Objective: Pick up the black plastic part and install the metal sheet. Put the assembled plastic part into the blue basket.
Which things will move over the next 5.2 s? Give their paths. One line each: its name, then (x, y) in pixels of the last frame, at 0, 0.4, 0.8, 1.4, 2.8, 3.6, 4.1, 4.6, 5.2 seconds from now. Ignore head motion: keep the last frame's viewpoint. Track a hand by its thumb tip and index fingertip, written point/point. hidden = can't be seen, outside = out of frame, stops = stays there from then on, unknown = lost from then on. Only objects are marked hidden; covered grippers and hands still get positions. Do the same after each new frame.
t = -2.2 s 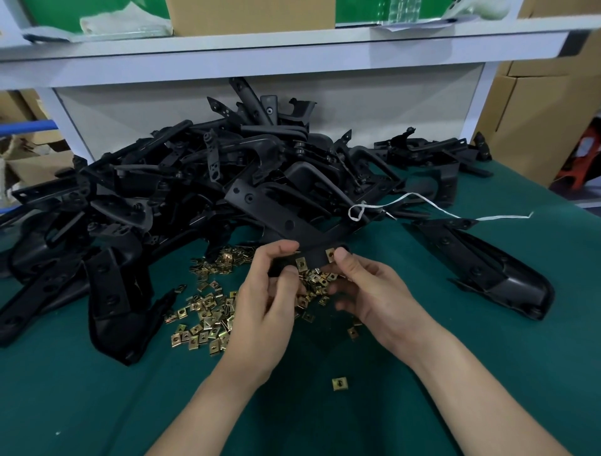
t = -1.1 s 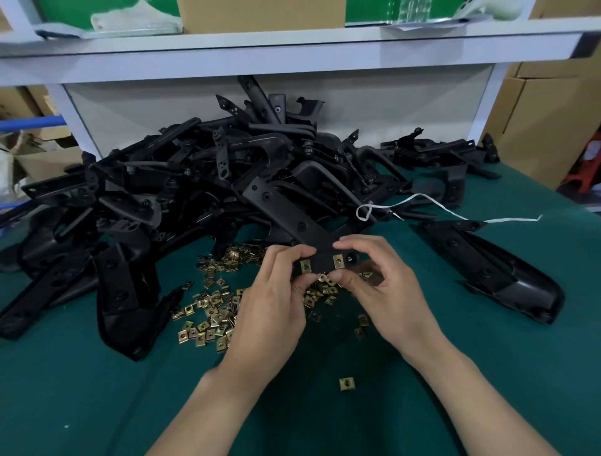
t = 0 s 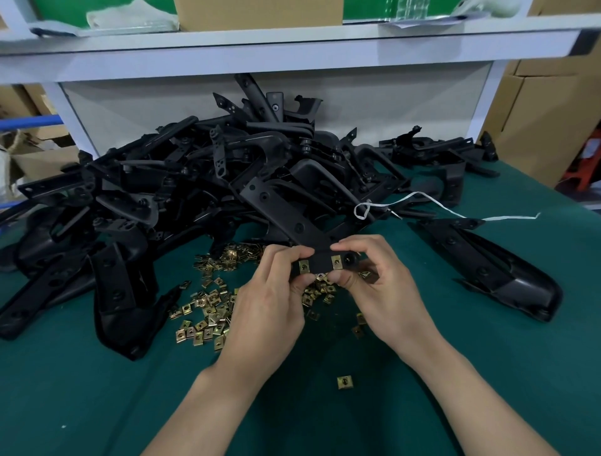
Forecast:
black plastic bracket: (299, 228) (295, 223) (295, 226) (369, 245) outside hidden hidden hidden hidden
pile of brass clips: (220, 301) (220, 301) (220, 301) (220, 301) (220, 301) (286, 318) (278, 280) (267, 292) (267, 292)
left hand: (307, 273)/(309, 247) (309, 271)/(308, 247) (314, 265)/(306, 242) (337, 270)/(311, 221) outside (267, 325)/(224, 292) (282, 291)/(264, 265) (152, 294)/(130, 275) (153, 259)/(122, 232)
right hand: (328, 271)/(331, 246) (330, 269)/(330, 245) (332, 263)/(332, 238) (420, 212)/(400, 221) unknown

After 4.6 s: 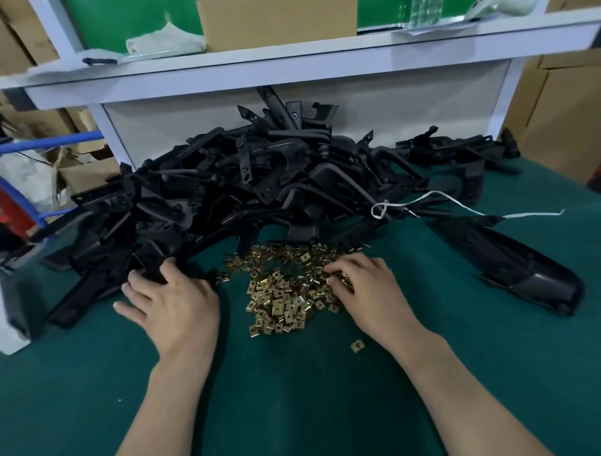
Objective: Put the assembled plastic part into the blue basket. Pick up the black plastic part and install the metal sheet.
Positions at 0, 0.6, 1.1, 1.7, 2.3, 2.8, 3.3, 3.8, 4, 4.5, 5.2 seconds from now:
black plastic bracket: hidden (153, 213) (229, 195) (376, 251) (403, 267) (378, 273) (302, 214) (345, 301) (343, 306) (357, 291) (377, 293)
curved black plastic cover: hidden hidden (291, 328) (304, 334) (225, 259) (182, 276) stops
left hand: (188, 289)/(168, 272) (191, 256)/(164, 233) (242, 265)/(235, 232) (285, 273)/(292, 270) (172, 248)/(183, 281) (310, 280)/(300, 235) (295, 263)/(295, 255) (325, 288)/(337, 302) (327, 289)/(340, 301) (324, 291)/(318, 315) (307, 286)/(298, 269)
right hand: (329, 276)/(323, 267) (338, 271)/(322, 272) (343, 256)/(329, 249) (397, 220)/(380, 215) (406, 209)/(390, 219) (355, 237)/(345, 237) (374, 221)/(344, 219) (345, 252)/(324, 235) (324, 268)/(312, 251) (367, 232)/(363, 210) (419, 231)/(422, 255)

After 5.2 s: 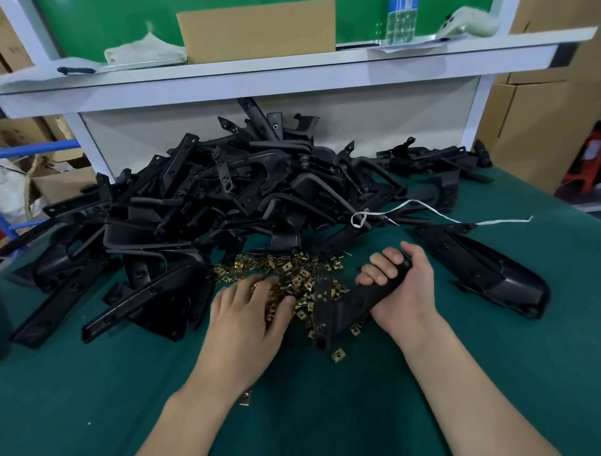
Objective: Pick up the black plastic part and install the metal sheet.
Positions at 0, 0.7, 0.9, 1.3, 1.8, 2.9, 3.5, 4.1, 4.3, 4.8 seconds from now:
brass metal clip: hidden hidden (254, 290) (251, 273) (280, 281) (287, 276) (308, 295) stops
left hand: (287, 296)/(280, 279) (269, 292)/(264, 292) (267, 289)/(263, 286) (262, 274)/(269, 278) (277, 277)/(291, 268) (274, 275)/(293, 292) (301, 289)/(318, 305) (299, 292)/(315, 308) stops

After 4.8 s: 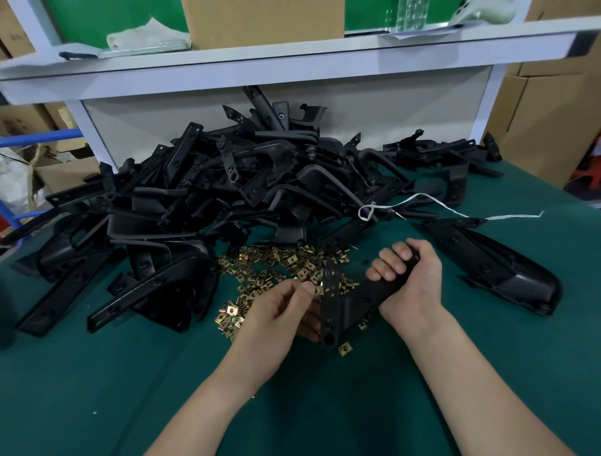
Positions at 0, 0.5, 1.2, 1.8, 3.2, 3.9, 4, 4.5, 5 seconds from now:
brass metal clip: (317, 290) (308, 287) (303, 292) (304, 293) (308, 294) stops
left hand: (308, 286)/(322, 303) (312, 285)/(333, 286) (333, 287)/(332, 296) (332, 290)/(327, 306) (330, 293)/(317, 318) (329, 293)/(320, 320) (330, 292)/(317, 321) stops

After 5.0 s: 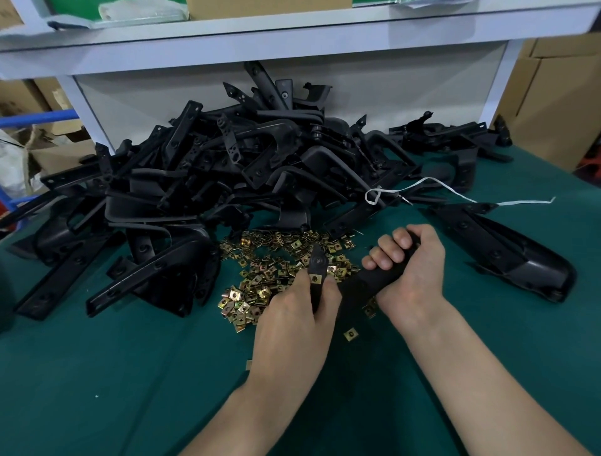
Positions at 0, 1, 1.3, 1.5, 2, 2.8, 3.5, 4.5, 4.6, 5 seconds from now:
black plastic bracket: (361, 286) (363, 288) (370, 286) (371, 285) (370, 285) (369, 285) (370, 285) (358, 302) (348, 309) (348, 309)
brass metal clip: (316, 279) (333, 266) (337, 263) (337, 261) (334, 262) (332, 261) (332, 261) hidden hidden hidden
brass metal clip: hidden hidden hidden hidden hidden (264, 249) (298, 253) (303, 261) (305, 259) (302, 249)
left hand: (334, 280)/(320, 306) (328, 269)/(327, 301) (299, 290)/(279, 263) (288, 284)/(277, 272) (285, 277)/(278, 270) (260, 249)/(269, 246) (293, 255)/(302, 252) (297, 260)/(303, 253) (295, 262)/(307, 252) (292, 255)/(300, 246)
right hand: (401, 225)/(405, 245) (408, 229)/(414, 246) (416, 233)/(423, 247) (416, 235)/(423, 247) (414, 234)/(421, 246) (414, 233)/(421, 245) (414, 233)/(420, 246) (381, 226)/(387, 218) (383, 224)/(397, 205) (305, 255)/(301, 248)

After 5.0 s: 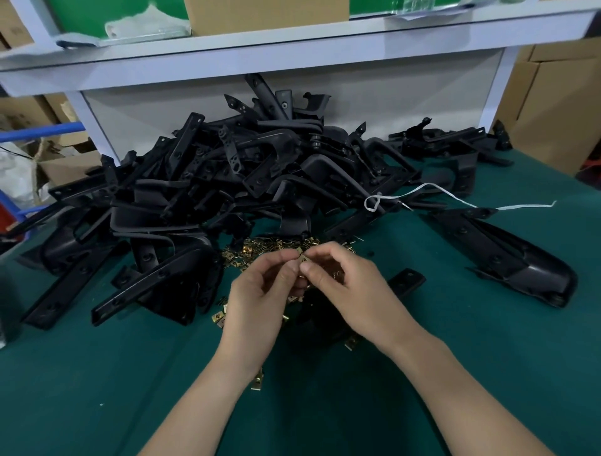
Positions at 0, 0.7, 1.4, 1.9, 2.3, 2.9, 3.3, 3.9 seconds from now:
black plastic bracket: (336, 320) (341, 319) (350, 314) (351, 313) (351, 314) (348, 313) (346, 319) (349, 319)
brass metal clip: hidden (324, 285) (336, 280) (337, 278) (338, 278) (330, 274) stops
brass metal clip: (301, 257) (275, 254) (313, 272) (311, 272) (305, 269) (315, 289) (325, 304) (329, 302)
left hand: (292, 263)/(299, 254) (267, 257)/(278, 245) (305, 275)/(315, 260) (300, 265)/(313, 277) (294, 260)/(308, 280) (317, 287)/(325, 306) (323, 291)/(328, 311) (324, 296)/(336, 306)
right hand: (304, 263)/(301, 256) (333, 259)/(325, 235) (341, 237)/(328, 253) (343, 234)/(328, 249) (343, 234)/(328, 250) (333, 252)/(327, 266) (331, 253)/(328, 270) (343, 250)/(333, 271)

